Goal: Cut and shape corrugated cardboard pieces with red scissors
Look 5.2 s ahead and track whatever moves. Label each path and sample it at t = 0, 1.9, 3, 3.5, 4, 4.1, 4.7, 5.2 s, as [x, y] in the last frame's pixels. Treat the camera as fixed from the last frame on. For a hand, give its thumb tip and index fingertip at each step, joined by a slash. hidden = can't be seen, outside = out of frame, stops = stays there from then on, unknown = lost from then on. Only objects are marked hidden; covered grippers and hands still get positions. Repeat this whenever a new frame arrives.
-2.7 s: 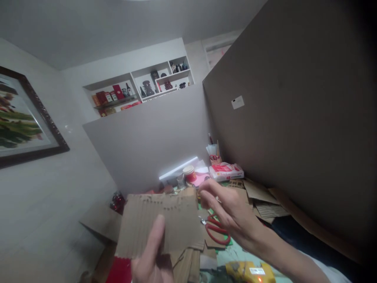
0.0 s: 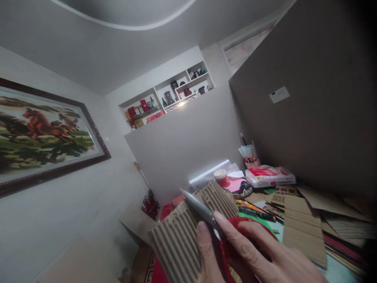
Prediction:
corrugated cardboard piece: hidden [186, 225] hidden [190, 220] [201, 220] [199, 221] [217, 230] [217, 224]
red-handled scissors: [223, 234] [228, 221] [223, 227] [236, 203] hidden hidden hidden hidden
right hand: [239, 250]/[218, 217] [244, 236]/[224, 205] [238, 253]/[217, 216] [248, 212]/[231, 186] unknown

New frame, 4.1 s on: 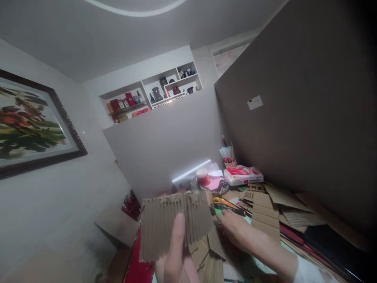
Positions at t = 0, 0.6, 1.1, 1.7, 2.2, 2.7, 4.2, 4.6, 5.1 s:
corrugated cardboard piece: [176, 222] [192, 230] [192, 224] [192, 224] [188, 229] [188, 230] [188, 229] [190, 226] [187, 224]
left hand: [175, 213]/[162, 206] [206, 231]/[203, 224] [193, 217]/[180, 202] [190, 215]/[182, 205] [200, 226]/[190, 219] [200, 222]/[186, 213] [200, 232]/[189, 227] [194, 223]/[182, 217] [189, 218]/[174, 204]
right hand: [216, 223]/[217, 220] [215, 207]/[220, 223] [219, 203]/[235, 223] [219, 203]/[232, 222] [215, 201]/[227, 224] [216, 202]/[230, 227] [217, 200]/[225, 222] [219, 200]/[235, 218] [215, 209]/[219, 215]

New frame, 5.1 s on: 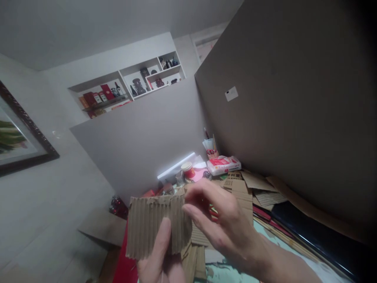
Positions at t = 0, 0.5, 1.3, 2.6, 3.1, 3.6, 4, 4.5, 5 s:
corrugated cardboard piece: [159, 225] [159, 230] [162, 223] [160, 238] [167, 225] [171, 230] [171, 237] [169, 235] [163, 234]
left hand: [162, 218]/[150, 204] [176, 224]/[162, 221] [165, 216]/[159, 203] [156, 230]/[159, 221] [159, 219]/[163, 206] [165, 222]/[155, 209] [162, 222]/[156, 209] [164, 221]/[155, 207] [152, 223]/[145, 210]
right hand: [187, 205]/[191, 211] [190, 200]/[193, 208] [194, 198]/[197, 207] [194, 196]/[197, 209] [199, 185]/[201, 195] [196, 201]/[193, 211] [200, 182]/[206, 196] [190, 207]/[202, 221] [201, 185]/[200, 191]

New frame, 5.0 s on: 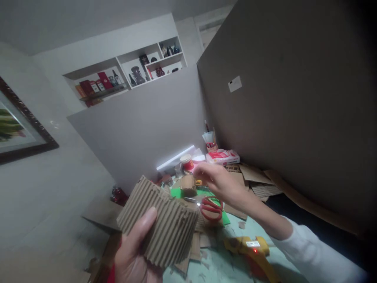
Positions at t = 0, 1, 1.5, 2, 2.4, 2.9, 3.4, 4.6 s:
corrugated cardboard piece: [160, 221] [145, 215] [131, 225] [129, 225] [136, 217] [140, 213] [144, 215] [161, 218]
red-handled scissors: [206, 207] [198, 202] [191, 192] [185, 221] [184, 219] [188, 219] [187, 218] [194, 215]
left hand: [149, 210]/[143, 199] [135, 203]/[135, 192] [118, 212]/[114, 199] [118, 210]/[115, 199] [129, 205]/[127, 198] [135, 198]/[133, 190] [139, 198]/[134, 192] [151, 193]/[151, 193]
right hand: [199, 176]/[197, 182] [200, 211]/[200, 203] [188, 198]/[183, 182] [200, 255]/[179, 206] [191, 242]/[177, 214] [179, 232]/[187, 232] [179, 229]/[192, 237] [181, 232]/[195, 211]

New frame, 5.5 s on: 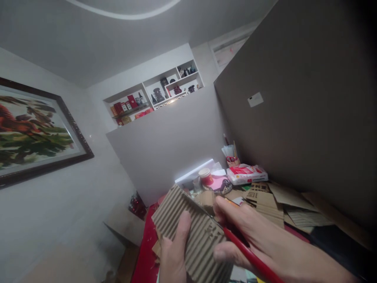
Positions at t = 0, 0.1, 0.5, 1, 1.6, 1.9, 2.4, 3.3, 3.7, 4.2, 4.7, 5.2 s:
corrugated cardboard piece: [193, 237] [194, 238] [197, 240] [195, 247] [200, 255] [210, 261] [188, 226] [165, 222] [177, 213] [173, 213] stops
red-handled scissors: [229, 234] [229, 233] [229, 234] [226, 239] [226, 238] [228, 228] [227, 192] [197, 241] [199, 239] [199, 235] [203, 230] [199, 232]
left hand: [181, 207]/[174, 203] [179, 207]/[175, 207] [186, 211]/[181, 208] [176, 210]/[179, 202] [180, 214]/[172, 205] [198, 217]/[191, 205] [161, 206]/[171, 205] [147, 221]/[150, 221] [166, 223]/[172, 220] [159, 219]/[163, 218] unknown
right hand: [211, 246]/[217, 231] [208, 241]/[216, 232] [211, 241]/[223, 237] [207, 242]/[221, 242] [203, 241]/[223, 238] [204, 227]/[223, 230] [216, 195]/[217, 185] [208, 243]/[193, 216] [214, 244]/[195, 216] [210, 236]/[196, 216] [213, 232]/[200, 210] [210, 232]/[196, 215]

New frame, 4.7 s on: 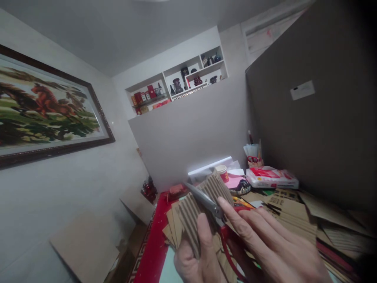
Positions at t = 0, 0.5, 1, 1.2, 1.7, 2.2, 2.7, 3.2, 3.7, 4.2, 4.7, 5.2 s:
corrugated cardboard piece: [191, 202] [189, 202] [187, 202] [187, 202] [189, 202] [192, 205] [187, 201] [186, 202] [200, 207] [185, 202] [188, 204] [206, 207]

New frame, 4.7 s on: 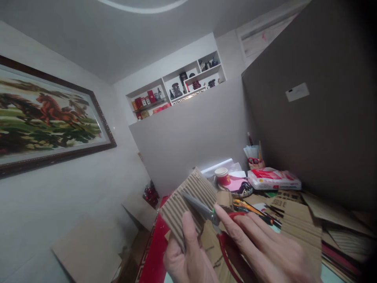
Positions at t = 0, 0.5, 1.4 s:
corrugated cardboard piece: [188, 208] [206, 211] [193, 208]
left hand: [182, 209]/[184, 212] [202, 217]/[205, 219] [190, 213]/[191, 214]

